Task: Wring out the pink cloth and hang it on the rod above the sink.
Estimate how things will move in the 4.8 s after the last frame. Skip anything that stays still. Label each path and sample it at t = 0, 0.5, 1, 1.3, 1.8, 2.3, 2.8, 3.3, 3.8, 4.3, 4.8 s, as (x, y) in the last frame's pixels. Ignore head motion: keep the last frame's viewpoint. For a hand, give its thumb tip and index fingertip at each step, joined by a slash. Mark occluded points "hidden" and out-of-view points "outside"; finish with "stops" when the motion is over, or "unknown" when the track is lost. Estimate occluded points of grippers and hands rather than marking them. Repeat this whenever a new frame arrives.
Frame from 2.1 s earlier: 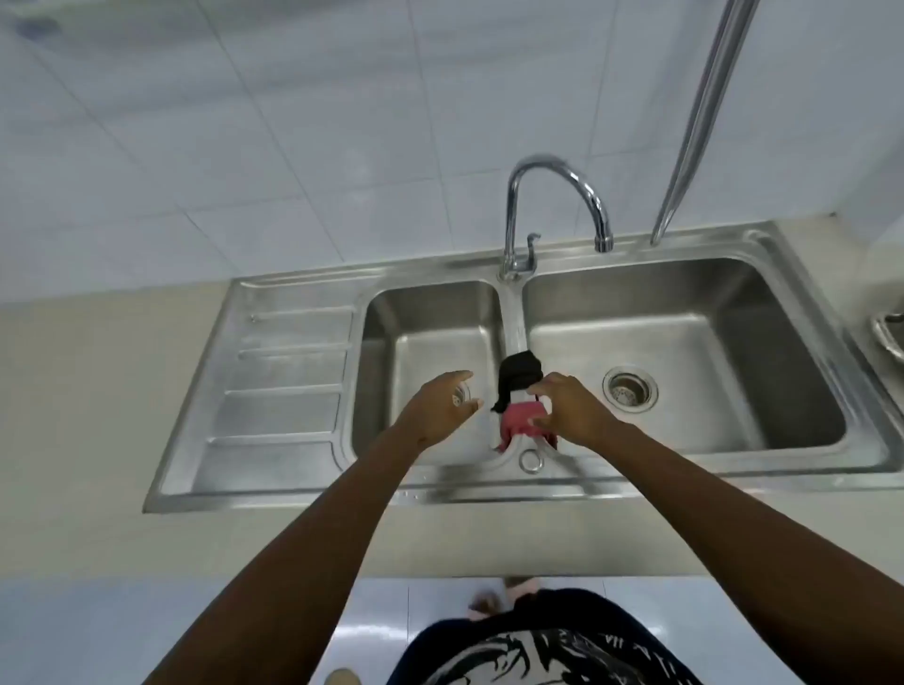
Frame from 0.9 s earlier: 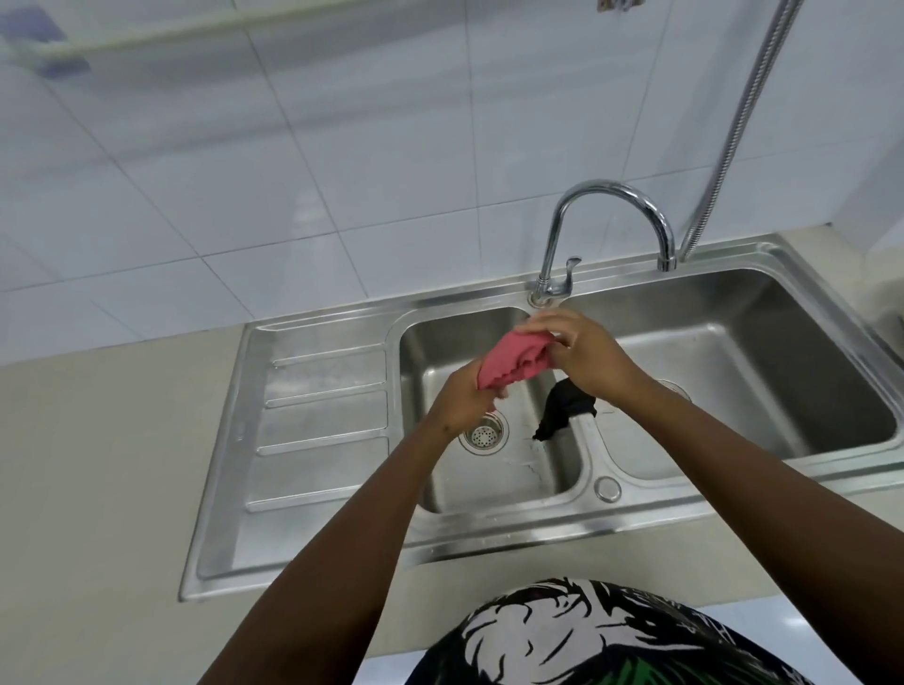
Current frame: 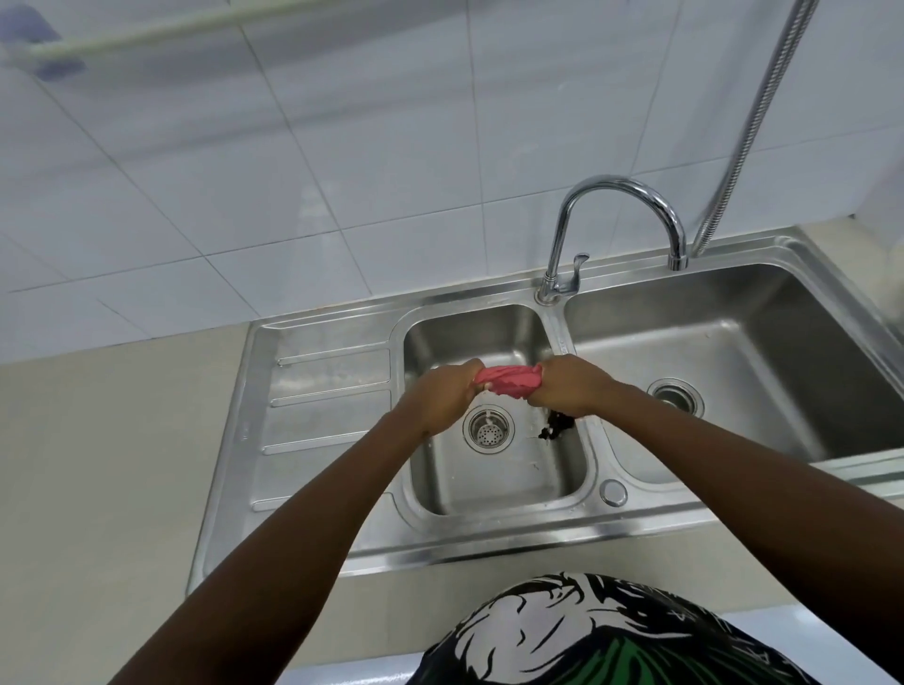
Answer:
pink cloth: (510, 379) (500, 382) (509, 379) (503, 374) (504, 373) (506, 356) (497, 384) (506, 399) (506, 388) (520, 384) (502, 391)
left hand: (487, 380)/(477, 380) (489, 386)/(482, 396) (486, 382)/(478, 381) (492, 377)/(487, 395) (493, 372)/(477, 382) (480, 359)/(475, 358) (470, 384)/(479, 375) (481, 388)/(482, 408) (452, 355)/(469, 371) (413, 369)/(424, 383) (385, 376)/(407, 366)
right hand: (529, 401)/(542, 401) (531, 388)/(526, 380) (516, 391)/(543, 396) (519, 389)/(523, 367) (517, 384)/(540, 391) (513, 387)/(531, 381) (524, 370)/(516, 375) (523, 373)/(525, 369) (567, 346)/(563, 353) (581, 320)/(571, 324) (595, 327)/(578, 332)

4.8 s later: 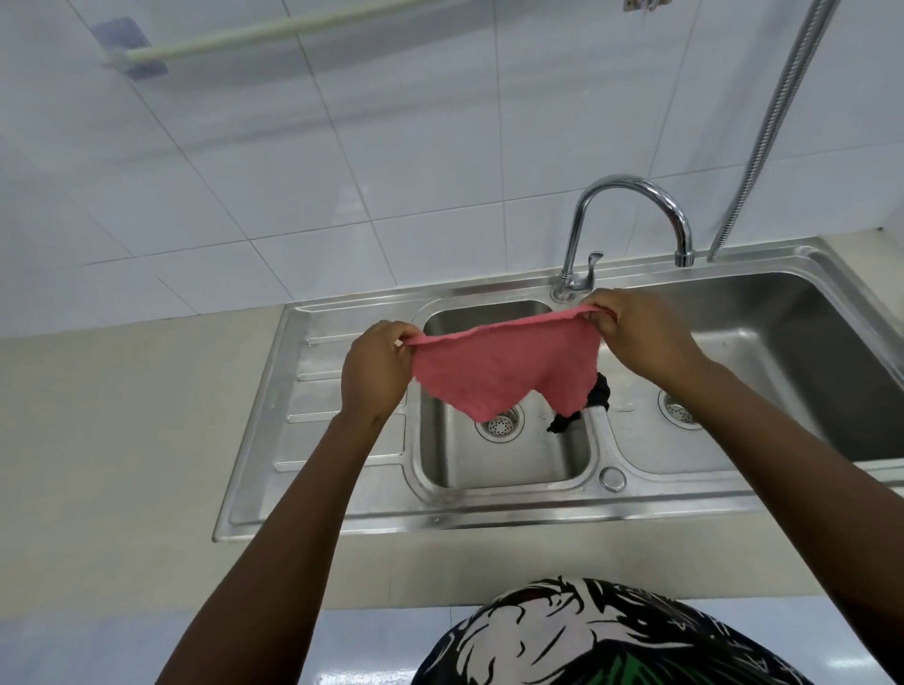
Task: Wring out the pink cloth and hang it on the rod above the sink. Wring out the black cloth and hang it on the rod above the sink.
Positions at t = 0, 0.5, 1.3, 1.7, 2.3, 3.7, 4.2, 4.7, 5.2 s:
pink cloth: (506, 364) (492, 368) (376, 66) (384, 89) (343, 95) (276, 93) (266, 92) stops
black cloth: (593, 397) (593, 397) (593, 397) (593, 397) (593, 397) (593, 397) (593, 397) (593, 397) (589, 350)
left hand: (401, 346)/(421, 339) (381, 335)/(390, 342) (239, 3)/outside outside/(266, 13) (185, 69)/(204, 43) (227, 113)/(210, 51) (459, 275)/(457, 244) (535, 388)/(535, 364) (524, 402)/(522, 378)
right hand: (595, 310)/(579, 315) (581, 293)/(567, 305) outside outside outside (366, 41)/(350, 8) (531, 255)/(528, 226) (600, 381)/(596, 357) (588, 394)/(589, 379)

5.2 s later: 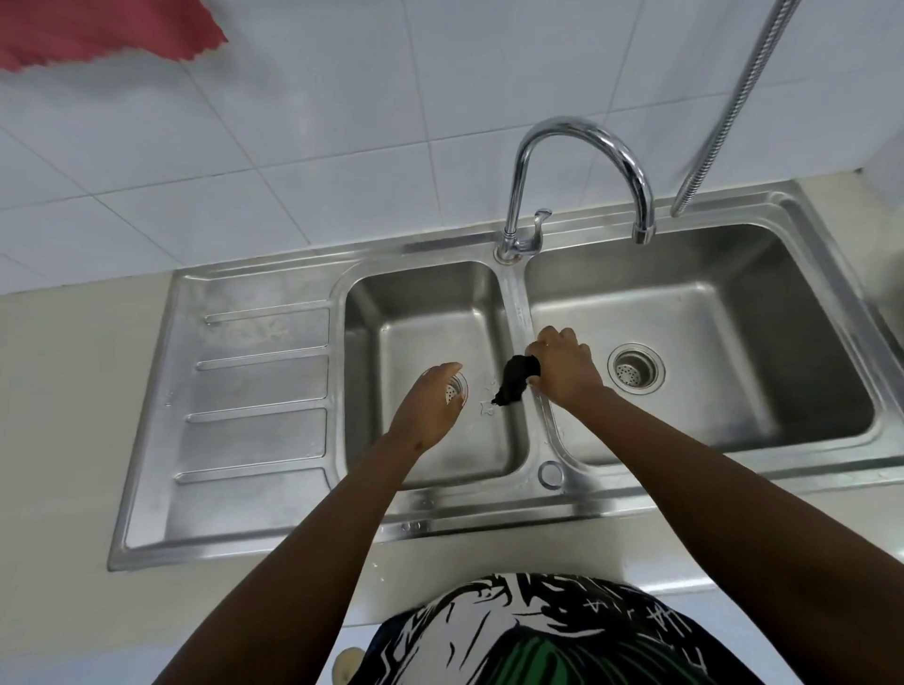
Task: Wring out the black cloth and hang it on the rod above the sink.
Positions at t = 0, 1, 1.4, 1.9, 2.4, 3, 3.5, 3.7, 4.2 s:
black cloth: (517, 376) (474, 349) (459, 372) (445, 389) (441, 363) (434, 373) (439, 357) (443, 357) (435, 357)
left hand: (458, 396)/(456, 365) (487, 399)/(450, 306) (443, 384)/(451, 389) (416, 390)/(429, 397) (406, 368)/(393, 364) (412, 384)/(397, 392) (388, 359)/(384, 359) (410, 360)/(393, 360) (404, 360)/(397, 373)
right hand: (530, 379)/(532, 360) (499, 329)/(475, 303) (507, 352)/(506, 337) (445, 439)/(469, 379) (458, 379)/(485, 386) (466, 385)/(468, 368) (453, 401)/(468, 402) (456, 397)/(468, 382) (455, 381)/(461, 343)

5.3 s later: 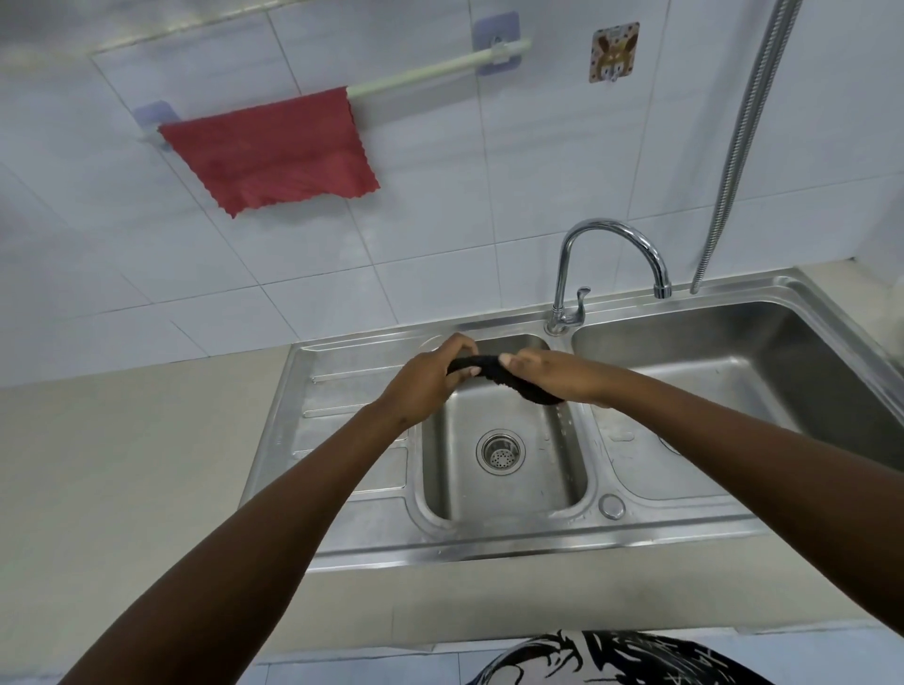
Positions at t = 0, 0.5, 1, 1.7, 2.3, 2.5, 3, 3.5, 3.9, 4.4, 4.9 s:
black cloth: (500, 374) (519, 397) (505, 385) (505, 378) (490, 393) (467, 330) (407, 135) (398, 116) (399, 125) (409, 129) (405, 119)
left hand: (476, 369)/(474, 361) (497, 389)/(494, 395) (480, 384)/(453, 371) (432, 359)/(431, 369) (398, 347)/(393, 365) (359, 285)/(351, 303) (261, 76)/(269, 71) (300, 77)/(315, 61) (314, 81)/(286, 65) (316, 80)/(308, 103) (292, 100)/(299, 99)
right hand: (496, 359)/(515, 384) (523, 358)/(527, 359) (523, 354)/(537, 349) (562, 358)/(580, 357) (570, 334)/(570, 345) (553, 262)/(548, 276) (498, 6)/(475, 15) (453, 45)/(456, 46) (445, 48)/(467, 51) (464, 43)/(484, 58) (494, 68)/(477, 60)

